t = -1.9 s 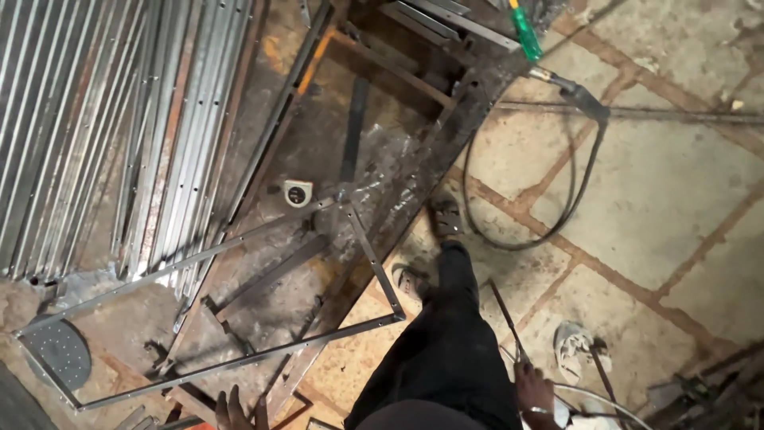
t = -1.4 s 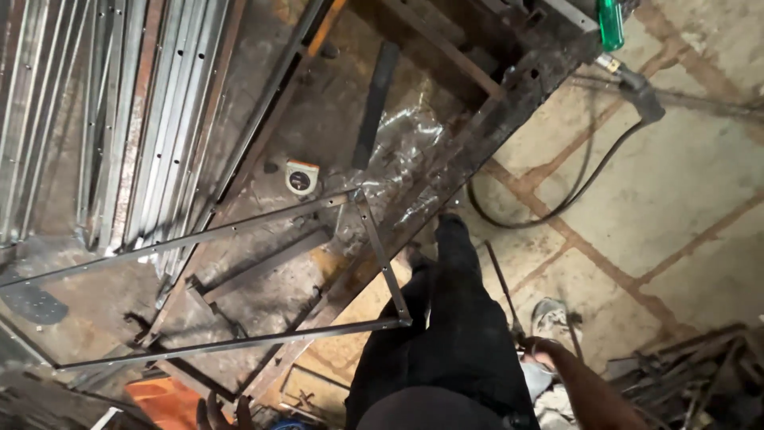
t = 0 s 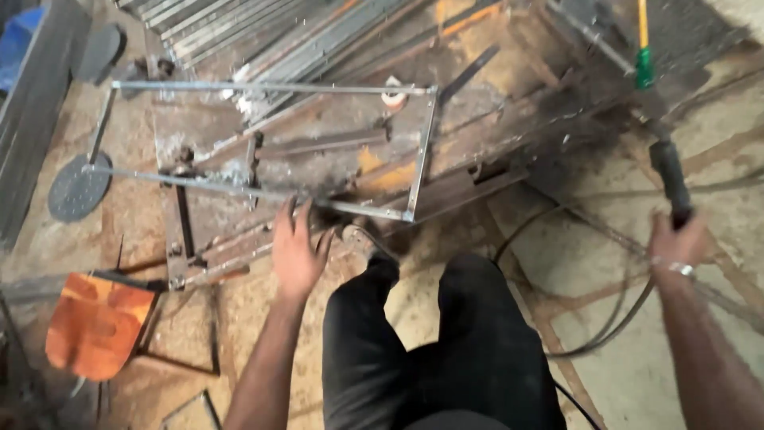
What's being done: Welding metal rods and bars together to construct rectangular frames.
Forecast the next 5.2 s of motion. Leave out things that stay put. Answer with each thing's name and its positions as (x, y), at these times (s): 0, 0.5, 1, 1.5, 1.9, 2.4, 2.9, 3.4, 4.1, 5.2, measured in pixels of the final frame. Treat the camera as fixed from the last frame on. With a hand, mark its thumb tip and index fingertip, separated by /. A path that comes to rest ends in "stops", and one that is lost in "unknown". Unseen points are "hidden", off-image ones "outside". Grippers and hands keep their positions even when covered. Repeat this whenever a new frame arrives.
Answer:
rectangular steel frame with drilled holes: (263, 148) (261, 155) (251, 142) (251, 132) stops
black MIG welding torch: (668, 173) (659, 182) (647, 202) (537, 296) (459, 260) (428, 259) (415, 261) stops
left hand: (332, 230)/(308, 199) (342, 222)/(322, 209) (345, 203)/(324, 190) (384, 223)/(360, 208) (425, 228)/(386, 204) (432, 231)/(384, 200) (434, 237)/(387, 203) (432, 236)/(389, 206) stops
right hand: (658, 216)/(672, 220) (643, 214)/(670, 211) (637, 232)/(650, 238) (558, 322)/(573, 304) (489, 285)/(506, 261) (466, 272)/(479, 256) (454, 276)/(470, 257) (452, 272)/(465, 255) stops

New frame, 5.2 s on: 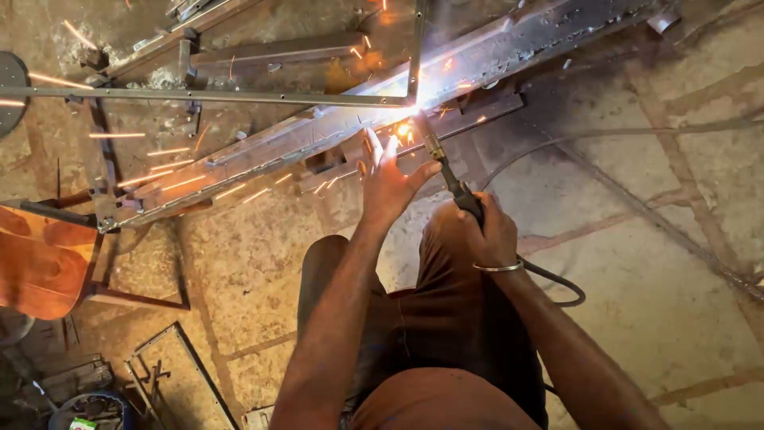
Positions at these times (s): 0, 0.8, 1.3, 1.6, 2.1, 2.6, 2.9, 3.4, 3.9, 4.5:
rectangular steel frame with drilled holes: (215, 32) (215, 32) (215, 32) (215, 32) (226, 36) (224, 30) (158, 59) outside (207, 18) (203, 49)
black MIG welding torch: (460, 191) (454, 191) (452, 188) (469, 178) (468, 179) (469, 154) (482, 191) (497, 180) (482, 185) (456, 194)
left hand: (440, 169)/(396, 129) (438, 171)/(389, 137) (431, 169)/(388, 139) (392, 125)/(356, 94) (360, 115)/(339, 102) (325, 111)/(313, 88) (252, 91)/(244, 83) outside outside (357, 151)/(337, 143)
right hand: (462, 210)/(472, 195) (459, 213)/(476, 193) (454, 209)/(470, 188) (470, 197)/(490, 179) (470, 197)/(487, 181) (467, 176)/(487, 160) (485, 208)/(500, 194) (501, 208)/(513, 201) (487, 206)/(501, 195) (461, 212)/(473, 188)

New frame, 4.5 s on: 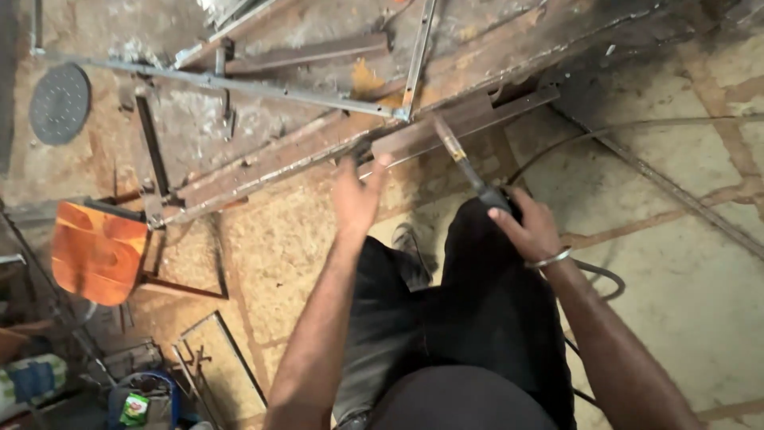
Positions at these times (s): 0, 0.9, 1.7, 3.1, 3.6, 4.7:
black MIG welding torch: (486, 193) (462, 201) stops
left hand: (382, 152)/(362, 144) (439, 170)/(377, 134) stops
right hand: (492, 213)/(505, 187) (461, 217)/(489, 187) stops

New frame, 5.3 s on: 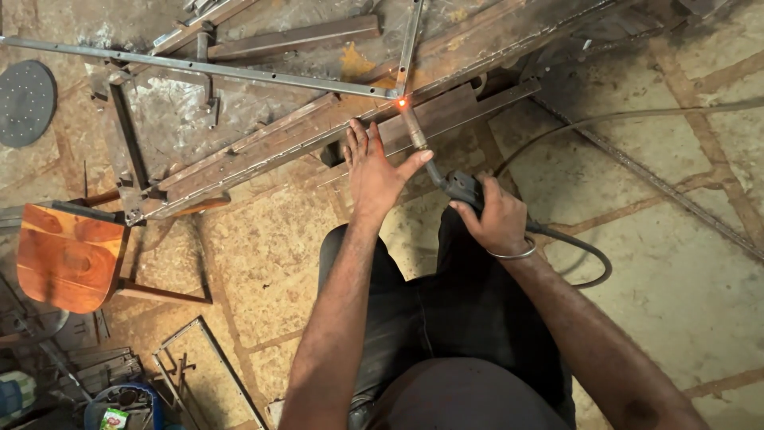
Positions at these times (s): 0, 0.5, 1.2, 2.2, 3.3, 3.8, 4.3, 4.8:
rectangular steel frame with drilled holes: (215, 26) (215, 26) (215, 26) (215, 26) (215, 26) (215, 26) (215, 26) outside
black MIG welding torch: (455, 185) (461, 189) (545, 179) (543, 148) (470, 173) (474, 173) (586, 196) (593, 215)
left hand: (431, 158)/(368, 124) (432, 161)/(368, 124) (421, 160)/(374, 123) (423, 156)/(373, 123) (443, 143)/(381, 111) (440, 142)/(380, 113) (276, 78)/(274, 76) (236, 59)/(251, 54)
right hand: (451, 203)/(479, 175) (459, 205)/(483, 174) (541, 189)/(560, 192) (543, 158)/(559, 145) (470, 190)/(495, 161) (472, 190)/(497, 159) (578, 212)/(600, 207) (590, 227)/(608, 226)

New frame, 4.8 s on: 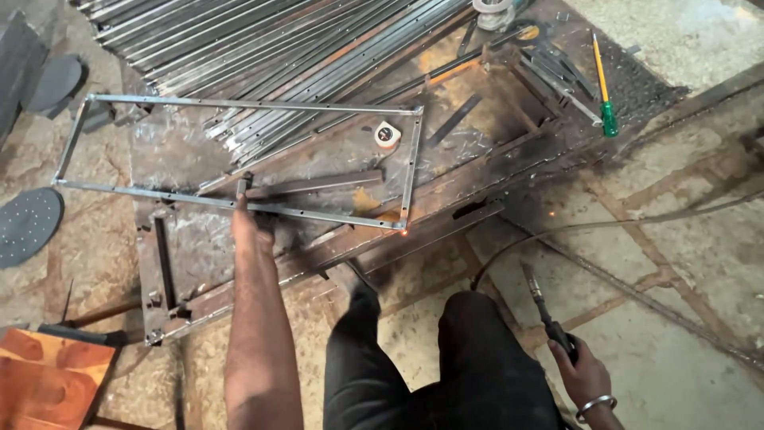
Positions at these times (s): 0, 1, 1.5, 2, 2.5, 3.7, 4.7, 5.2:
rectangular steel frame with drilled holes: (245, 155) (245, 170) (219, 189) (244, 156) (209, 188) (234, 194) outside (18, 168)
black MIG welding torch: (553, 330) (443, 263) (474, 266) (478, 258) (502, 301) (521, 303) (524, 279) (523, 284)
left hand: (238, 195)/(251, 191) (260, 198)/(270, 197) (255, 210)/(264, 206) (253, 185)/(261, 185) (134, 189)/(146, 198) (158, 146)/(171, 159) outside outside
right hand: (553, 341)/(568, 341) (445, 274)/(454, 252) (477, 282)/(489, 270) (480, 279)/(487, 275) (509, 319)/(515, 307) (524, 320)/(531, 311) (527, 293)/(534, 286) (526, 300)/(536, 298)

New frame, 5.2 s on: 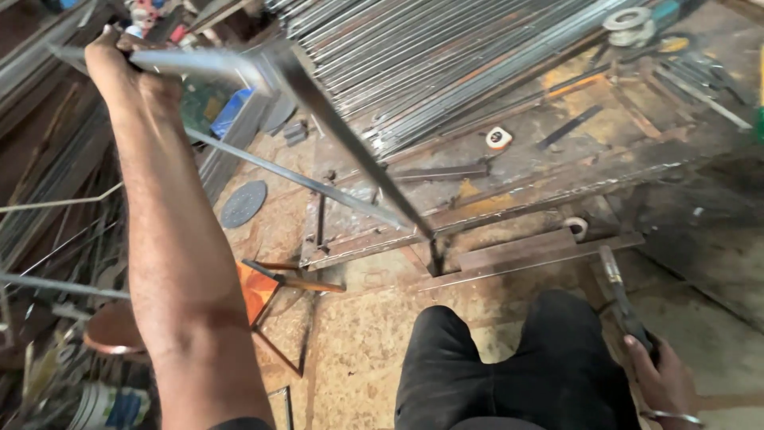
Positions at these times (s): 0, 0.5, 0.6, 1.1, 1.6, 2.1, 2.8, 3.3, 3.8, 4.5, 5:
rectangular steel frame with drilled holes: (239, 125) (240, 130) (236, 133) (384, 150) (364, 167) (377, 173) (346, 156) (359, 156) (384, 155) (393, 153) (392, 153)
black MIG welding torch: (630, 321) (628, 339) (633, 340) (632, 349) (652, 365) (642, 366) (603, 334) (539, 273) (483, 222) (478, 223) (474, 223)
left hand: (109, 26)/(117, 36) (162, 120)/(176, 112) (163, 135)/(181, 129) (204, 145)/(242, 159) (181, 220)/(225, 208) (190, 237)/(220, 228) (199, 209)/(237, 196) (224, 194)/(263, 190) (249, 174)/(276, 172) (264, 160)/(291, 168) (266, 158)/(291, 170)
right hand: (629, 338)/(646, 342) (626, 357)/(638, 357) (632, 358)/(640, 356) (631, 368)/(638, 364) (656, 388)/(658, 380) (646, 387)/(649, 379) (609, 351)/(614, 349) (544, 282)/(568, 305) (479, 223)/(510, 233) (477, 228)/(516, 240) (475, 227)/(509, 243)

